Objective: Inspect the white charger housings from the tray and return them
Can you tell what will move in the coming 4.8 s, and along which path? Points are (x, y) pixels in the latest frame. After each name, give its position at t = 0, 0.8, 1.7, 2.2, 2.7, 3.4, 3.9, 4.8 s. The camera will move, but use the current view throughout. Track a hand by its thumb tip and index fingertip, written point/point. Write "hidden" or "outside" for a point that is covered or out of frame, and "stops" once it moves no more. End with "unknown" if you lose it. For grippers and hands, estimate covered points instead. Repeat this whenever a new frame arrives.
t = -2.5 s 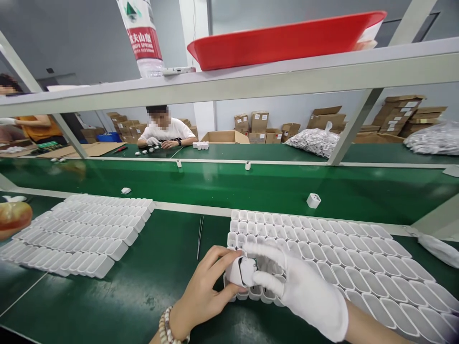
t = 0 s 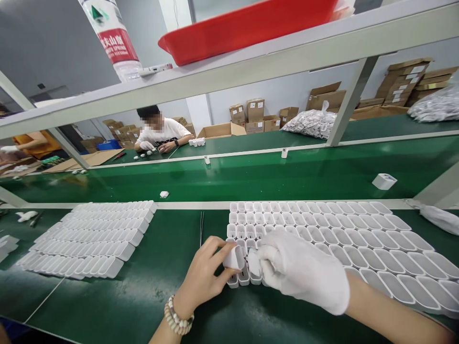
white charger housing: (234, 259) (235, 267) (238, 271) (239, 272) (241, 275) (241, 270) (213, 248) (263, 243)
white insert with circuit board: (254, 262) (254, 267) (249, 270) (243, 273) (243, 276) (244, 270) (213, 248) (263, 242)
left hand: (240, 269)/(243, 250) (246, 278)/(245, 251) (250, 286)/(249, 256) (254, 299)/(249, 258) (253, 307)/(249, 260) (253, 297)/(248, 258) (222, 262)/(216, 234) (207, 233)/(200, 233)
right hand: (268, 265)/(271, 282) (268, 262)/(261, 269) (255, 263)/(258, 279) (241, 291)/(230, 237) (243, 291)/(224, 246) (240, 233)/(234, 223) (204, 208)/(207, 206) (252, 264)/(250, 249)

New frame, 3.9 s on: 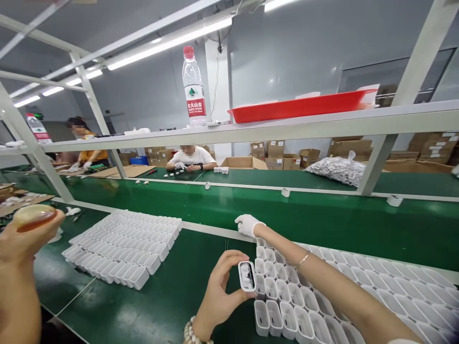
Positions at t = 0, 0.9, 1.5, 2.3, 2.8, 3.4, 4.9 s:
white charger housing: (247, 276) (300, 283) (323, 280) (331, 290) (328, 291) (330, 296) (321, 294)
white insert with circuit board: (247, 276) (299, 282) (323, 279) (330, 287) (327, 290) (330, 295) (320, 293)
metal tweezers: (226, 245) (226, 245) (260, 234) (302, 287) (301, 289) (304, 293) (293, 279)
left hand: (257, 294)/(249, 262) (231, 262)/(224, 260) (247, 245)/(249, 248) (285, 290)/(288, 295) (286, 290)/(286, 303) (285, 290)/(292, 307) (274, 282)/(277, 283)
right hand: (229, 235)/(230, 233) (290, 303)/(284, 288) (304, 277)/(303, 263) (330, 287)/(317, 261) (337, 287)/(315, 264) (318, 296)/(313, 276) (328, 292)/(308, 277)

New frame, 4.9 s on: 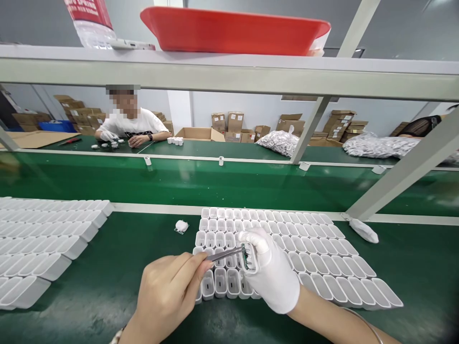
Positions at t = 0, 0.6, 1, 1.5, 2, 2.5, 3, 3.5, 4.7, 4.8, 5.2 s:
white charger housing: (249, 258) (246, 264) (250, 265) (251, 263) (250, 262) (252, 267) (233, 273) (230, 287) hidden hidden (362, 204)
white insert with circuit board: (248, 257) (246, 264) (250, 265) (251, 262) (249, 261) (251, 264) (235, 266) (231, 279) hidden hidden hidden
metal tweezers: (222, 254) (219, 259) (222, 261) (221, 259) (223, 266) (175, 223) (156, 233) (168, 235) (147, 251) stops
left hand: (203, 261)/(207, 261) (206, 258)/(213, 271) (209, 257)/(212, 281) (205, 257)/(205, 280) (212, 268)/(209, 278) (172, 229)/(169, 235) (149, 240)/(149, 241) (171, 234)/(175, 240) (181, 285)/(184, 277) (187, 309)/(187, 285) (192, 303)/(190, 288)
right hand: (256, 253)/(239, 246) (250, 257)/(233, 240) (246, 262)/(239, 249) (242, 263)/(239, 245) (240, 262)/(239, 239) (233, 261)/(236, 250) (217, 290)/(214, 258) (220, 310)/(224, 289) (240, 195)/(243, 190) (232, 196)/(234, 188) (169, 228)/(171, 226)

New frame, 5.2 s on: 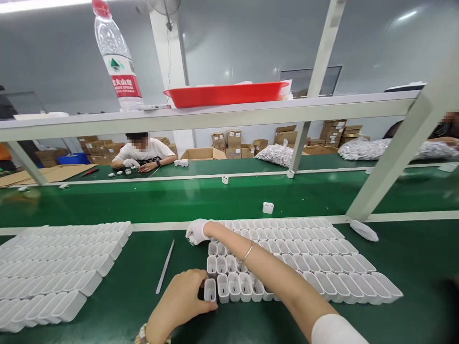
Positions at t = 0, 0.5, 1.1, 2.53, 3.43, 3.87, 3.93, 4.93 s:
white insert with circuit board: (192, 239) (209, 248) (252, 270) (253, 271) (254, 292) (258, 296) (258, 298) (263, 321)
white charger housing: (210, 290) (218, 268) (231, 278) (236, 282) (247, 299) (250, 304) (250, 306) (254, 340)
left hand: (212, 309)/(208, 295) (223, 281)/(220, 263) (241, 288)/(236, 262) (263, 289)/(252, 260) (266, 331)/(252, 277) (269, 342)/(258, 284) outside/(260, 286) (263, 343)/(270, 339)
right hand: (184, 243)/(186, 241) (226, 235)/(220, 228) (252, 286)/(246, 277) (238, 290)/(225, 256) (250, 298)/(232, 272) (253, 289)/(244, 287) (254, 290)/(247, 291) (254, 312)/(258, 327)

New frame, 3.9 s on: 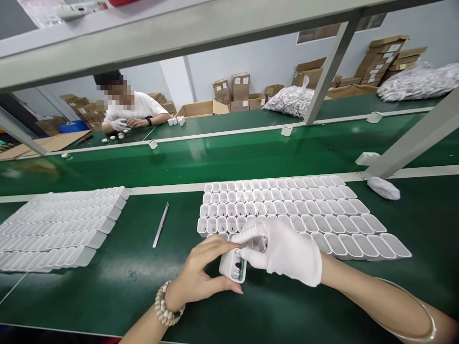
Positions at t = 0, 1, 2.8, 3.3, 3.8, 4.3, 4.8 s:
white insert with circuit board: (237, 266) (240, 287) hidden hidden hidden hidden hidden
white charger housing: (233, 266) (237, 288) (247, 234) (243, 179) (264, 187) (288, 195) (288, 195)
left hand: (247, 304)/(244, 250) (235, 310)/(250, 293) (226, 245)/(209, 217) (209, 228)/(205, 216) (201, 212)/(197, 207) (183, 206)/(193, 197) (188, 202)/(194, 195)
right hand: (239, 252)/(233, 251) (236, 271)/(240, 282) (235, 232)/(227, 216) (246, 167)/(237, 174) (230, 166)/(233, 163) (213, 338)/(188, 296) (202, 279)/(194, 259)

